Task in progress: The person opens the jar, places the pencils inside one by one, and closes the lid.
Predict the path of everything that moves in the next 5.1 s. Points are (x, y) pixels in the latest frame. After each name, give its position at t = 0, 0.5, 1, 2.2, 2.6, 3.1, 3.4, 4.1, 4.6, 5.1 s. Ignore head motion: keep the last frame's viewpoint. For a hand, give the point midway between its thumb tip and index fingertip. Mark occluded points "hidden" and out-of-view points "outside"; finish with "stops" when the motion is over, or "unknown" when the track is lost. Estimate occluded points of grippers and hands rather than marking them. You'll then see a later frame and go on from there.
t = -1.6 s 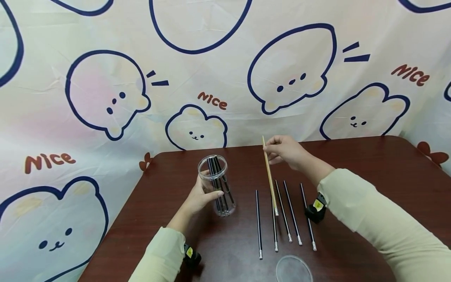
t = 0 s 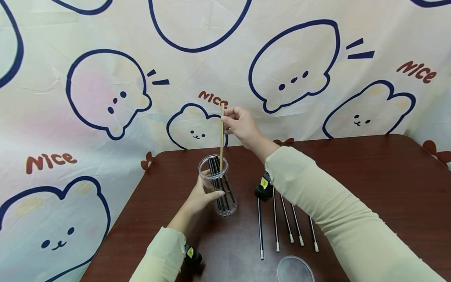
yellow pencil: (222, 143) (216, 152) (214, 158) (217, 165) (219, 175) (221, 181) stops
right hand: (217, 117) (205, 129) (202, 137) (201, 137) (202, 145) (205, 148) (209, 147) (238, 153) (267, 163) (286, 172)

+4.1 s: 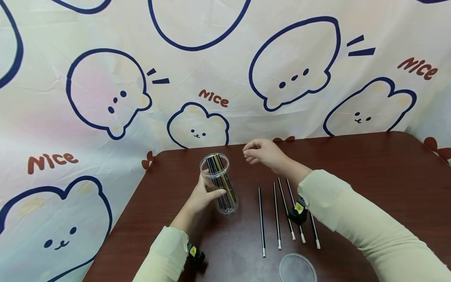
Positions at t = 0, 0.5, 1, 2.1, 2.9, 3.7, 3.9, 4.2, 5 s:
dark blue striped pencil: (312, 219) (312, 219) (312, 219) (306, 213) (312, 212) (291, 189) (286, 184) (278, 178) (262, 155)
right hand: (239, 151) (268, 161) (287, 171) (298, 188) (302, 185) (294, 159) (290, 155) (287, 148) (277, 125)

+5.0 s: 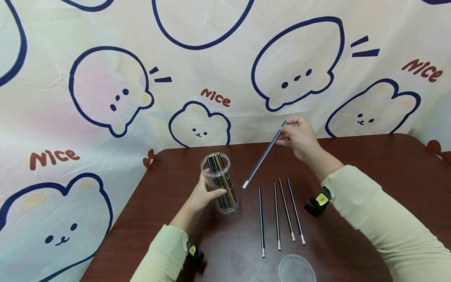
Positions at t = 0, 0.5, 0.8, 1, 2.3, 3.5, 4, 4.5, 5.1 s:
dark blue striped pencil: (264, 154) (250, 140) (240, 140) (234, 141) (221, 158) (225, 181) hidden hidden hidden
right hand: (279, 125) (269, 113) (258, 114) (252, 115) (226, 136) (224, 157) (229, 157) (253, 157) (280, 166)

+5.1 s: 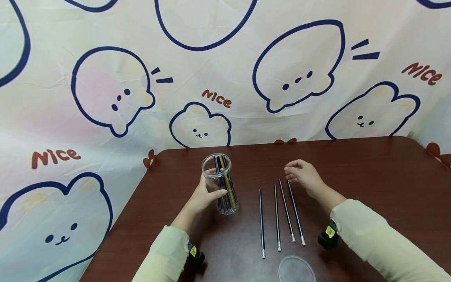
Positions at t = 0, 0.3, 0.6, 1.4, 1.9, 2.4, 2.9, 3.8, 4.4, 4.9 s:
blue and silver striped pencil: (296, 212) (296, 212) (296, 212) (298, 213) (299, 210) (300, 203) (294, 194) (278, 171) (265, 148) (250, 137)
right hand: (281, 167) (287, 180) (287, 189) (287, 191) (290, 187) (293, 175) (291, 165) (283, 142) (282, 122) (269, 114)

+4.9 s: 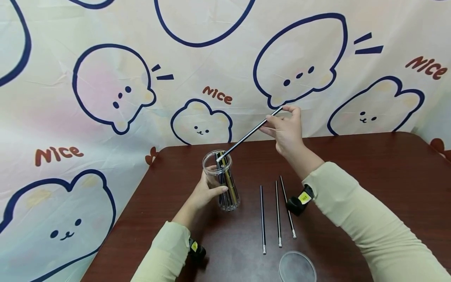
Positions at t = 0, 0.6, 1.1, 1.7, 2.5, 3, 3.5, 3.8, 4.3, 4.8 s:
blue and silver striped pencil: (249, 134) (233, 142) (227, 154) (224, 169) (223, 178) (223, 178) hidden hidden hidden hidden
right hand: (270, 110) (246, 118) (233, 130) (224, 142) (220, 149) (213, 150) (222, 146) (238, 150) (260, 157) (276, 170)

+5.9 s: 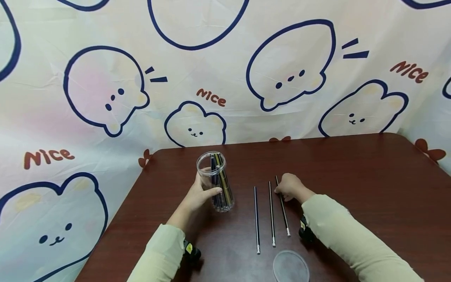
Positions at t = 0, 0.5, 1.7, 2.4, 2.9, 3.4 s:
black striped pencil: (283, 206) (285, 205) (266, 173) (260, 161) (243, 144) (234, 129)
right hand: (273, 191) (274, 188) (262, 155) (258, 129) (251, 113) (246, 106)

